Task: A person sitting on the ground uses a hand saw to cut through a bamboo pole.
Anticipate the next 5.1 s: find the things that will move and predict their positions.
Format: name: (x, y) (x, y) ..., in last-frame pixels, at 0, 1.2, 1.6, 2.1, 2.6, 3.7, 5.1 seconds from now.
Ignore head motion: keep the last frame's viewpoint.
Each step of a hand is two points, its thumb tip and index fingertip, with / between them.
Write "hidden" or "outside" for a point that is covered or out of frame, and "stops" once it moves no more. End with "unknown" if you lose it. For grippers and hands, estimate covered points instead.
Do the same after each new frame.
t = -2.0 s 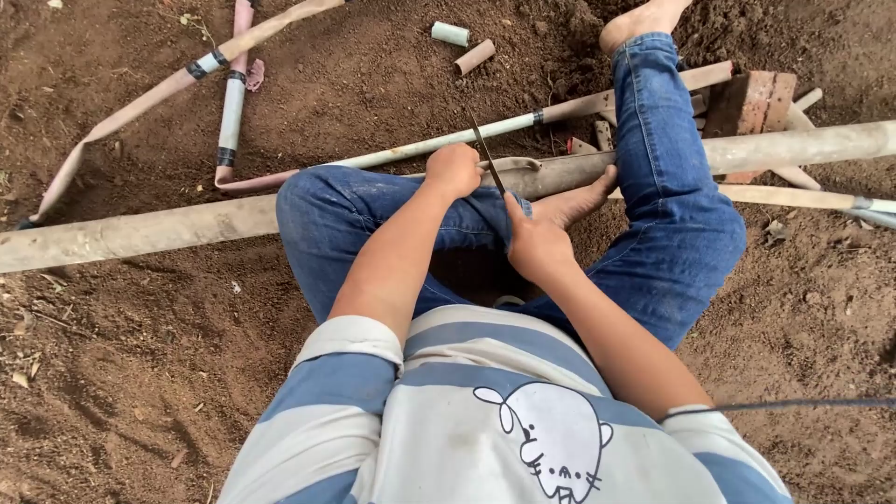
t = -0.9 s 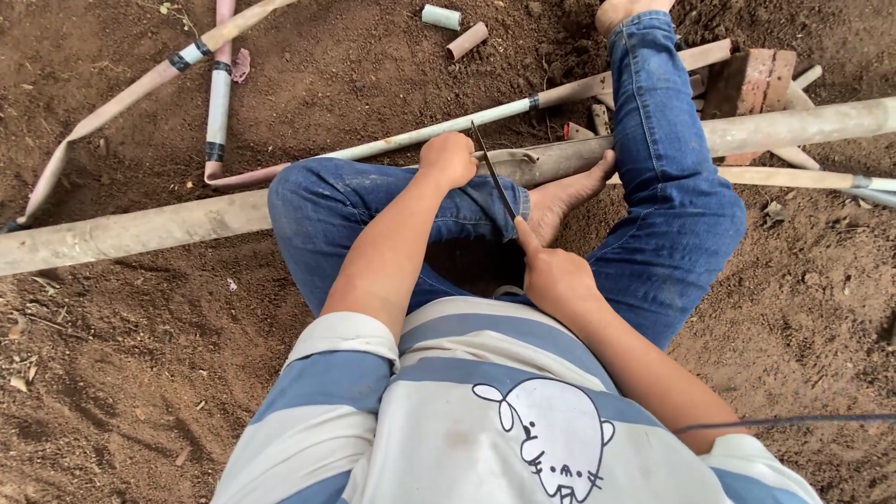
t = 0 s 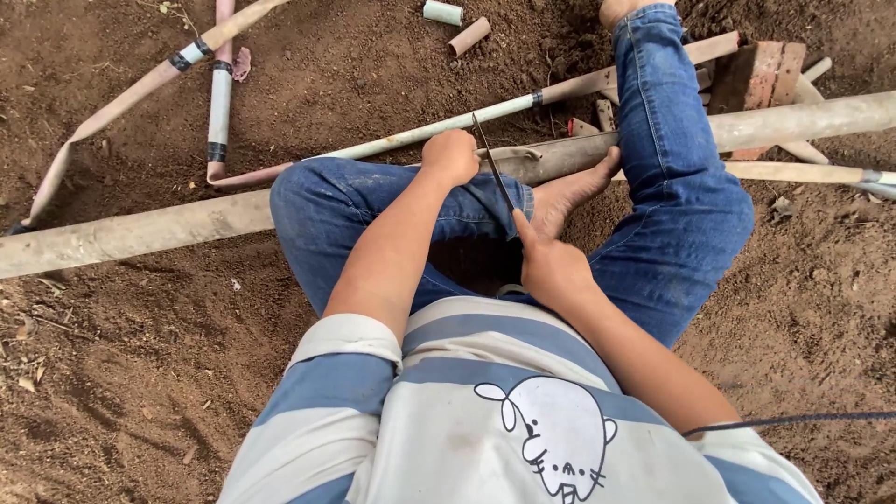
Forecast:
hand saw blade: (496, 172) (475, 141) (495, 172) (483, 155) (481, 150) (489, 162) (500, 157)
right hand: (535, 258)/(520, 212) (510, 208)/(498, 169) (536, 256)/(523, 214) (523, 224)/(511, 184) (516, 223)/(509, 182) (517, 240)/(506, 199) (526, 220)/(522, 209)

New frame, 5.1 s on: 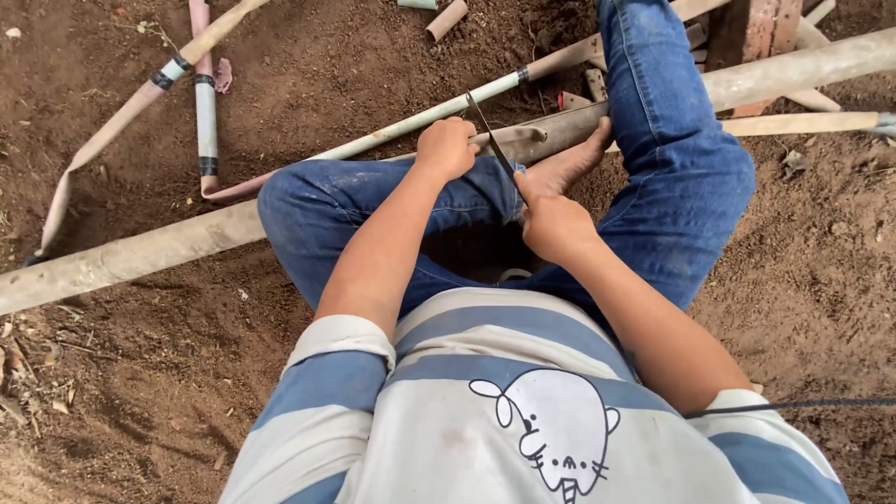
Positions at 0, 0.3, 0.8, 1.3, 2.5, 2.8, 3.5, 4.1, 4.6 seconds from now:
hand saw blade: (496, 147) (491, 146) (491, 150) (509, 165) (505, 161) (505, 162) (516, 128) (493, 127) (483, 125)
right hand: (527, 211)/(524, 199) (529, 214)/(517, 174) (535, 232)/(519, 190) (553, 233)/(541, 194) (535, 235)/(529, 196) (540, 237)/(533, 199) (543, 210)/(546, 168) (520, 192)/(516, 155) (518, 199)/(507, 160)

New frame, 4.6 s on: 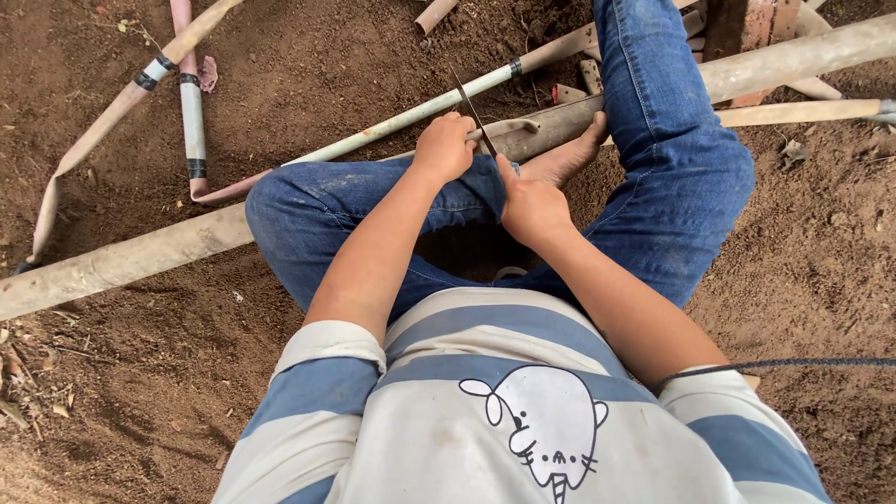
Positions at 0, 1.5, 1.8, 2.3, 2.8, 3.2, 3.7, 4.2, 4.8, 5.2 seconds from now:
hand saw blade: (479, 122) (475, 130) (481, 138) (515, 136) (513, 124) (522, 143) (527, 118) (479, 137) (475, 137) (484, 149)
thin beige pole with bent end: (475, 134) (467, 128) (470, 127) (471, 116) (423, 135) (410, 142) (406, 159) (399, 163) stops
left hand: (471, 142)/(473, 133) (464, 134)/(464, 130) (465, 134)/(462, 127) (473, 124)/(460, 127) (476, 131)/(462, 116) (476, 145)/(472, 127) (481, 149)/(470, 152) (463, 148)/(445, 165) (460, 150)/(444, 165) (460, 151)/(446, 158)
right hand: (515, 196)/(504, 157) (514, 205)/(502, 161) (524, 205)/(507, 166) (546, 197)/(545, 155) (550, 197)/(553, 159) (552, 210)/(556, 179) (549, 203)/(556, 166) (518, 201)/(508, 164) (525, 208)/(507, 171) (529, 222)/(517, 194)

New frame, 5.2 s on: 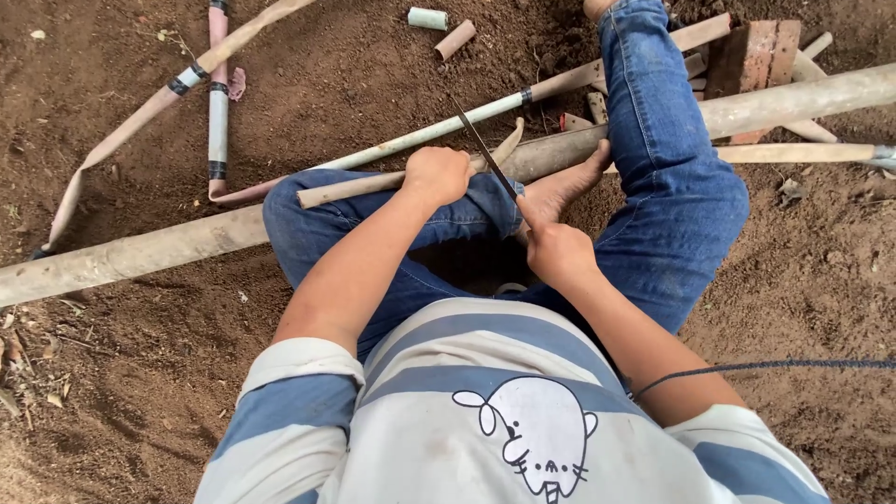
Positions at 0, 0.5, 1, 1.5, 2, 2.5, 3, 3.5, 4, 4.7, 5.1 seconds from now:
hand saw blade: (491, 164) (488, 163) (486, 159) (479, 147) (476, 139) (471, 134) (474, 135) (476, 138) (483, 152) (474, 135) (492, 160)
right hand: (533, 236)/(522, 208) (526, 234)/(522, 218) (531, 234)/(516, 195) (523, 222)/(508, 185) (520, 219)/(506, 182) (514, 209)/(500, 172) (513, 206)/(498, 168) (518, 220)/(506, 181) (526, 230)/(510, 188) (514, 205)/(502, 168) (533, 237)/(519, 200)

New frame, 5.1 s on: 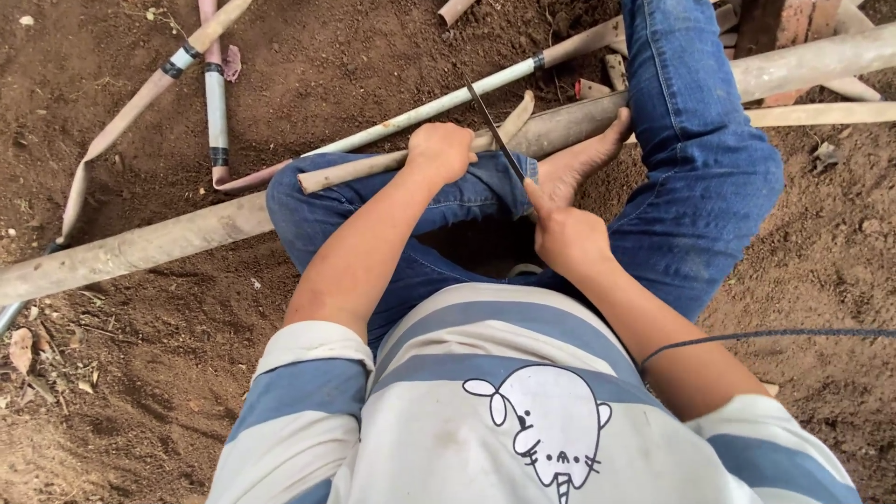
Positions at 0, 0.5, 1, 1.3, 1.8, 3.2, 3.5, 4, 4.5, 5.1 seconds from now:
hand saw blade: (500, 141) (502, 146) (500, 148) (479, 113) (473, 111) (491, 125) (493, 125) (496, 123) (477, 114) (494, 130)
thin beige pole with bent end: (409, 157) (407, 158) (405, 158) (407, 159) (435, 95) (435, 95) (435, 95) (435, 95) (435, 95) (417, 125)
left hand: (470, 152)/(456, 153) (470, 155)/(456, 154) (466, 154)/(454, 154) (468, 155)/(454, 154) (569, 195)/(622, 117) (431, 355)/(460, 311) (425, 365)/(457, 330) (634, 331)/(699, 289) (550, 190)/(561, 183) (464, 132)/(456, 119)
right hand: (544, 222)/(529, 183) (550, 228)/(535, 191) (549, 235)/(533, 193) (519, 184)/(507, 146) (533, 218)/(533, 200) (537, 203)/(524, 163) (538, 203)/(524, 162) (541, 200)/(528, 160) (530, 201)/(528, 180) (530, 205)/(519, 163)

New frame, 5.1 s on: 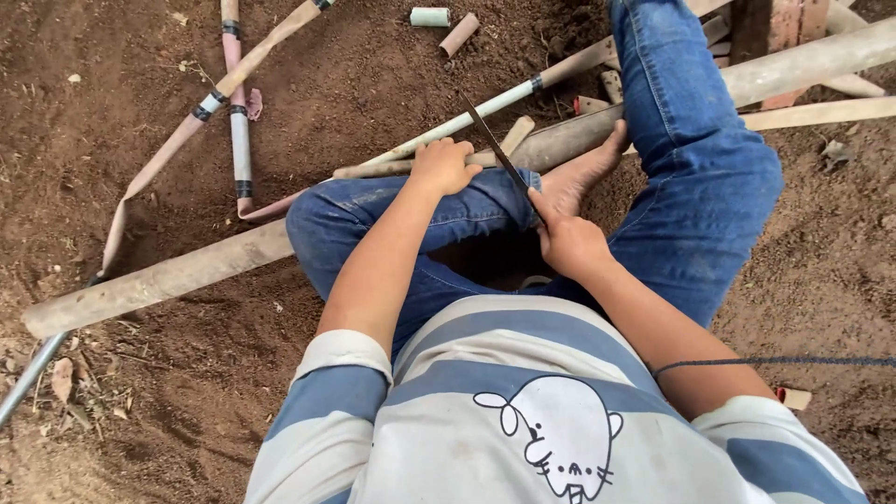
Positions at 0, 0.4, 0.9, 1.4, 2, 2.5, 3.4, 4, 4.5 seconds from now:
hand saw blade: (507, 162) (513, 134) (509, 162) (509, 164) (522, 167) (514, 168) (490, 139) (489, 134) (500, 159)
right hand: (547, 232)/(533, 191) (548, 216)/(547, 176) (541, 223)/(549, 240) (554, 240)/(542, 200) (565, 241)/(556, 203) (552, 234)/(548, 230) (534, 213)/(520, 171) (534, 206)/(519, 166) (546, 232)/(530, 189)

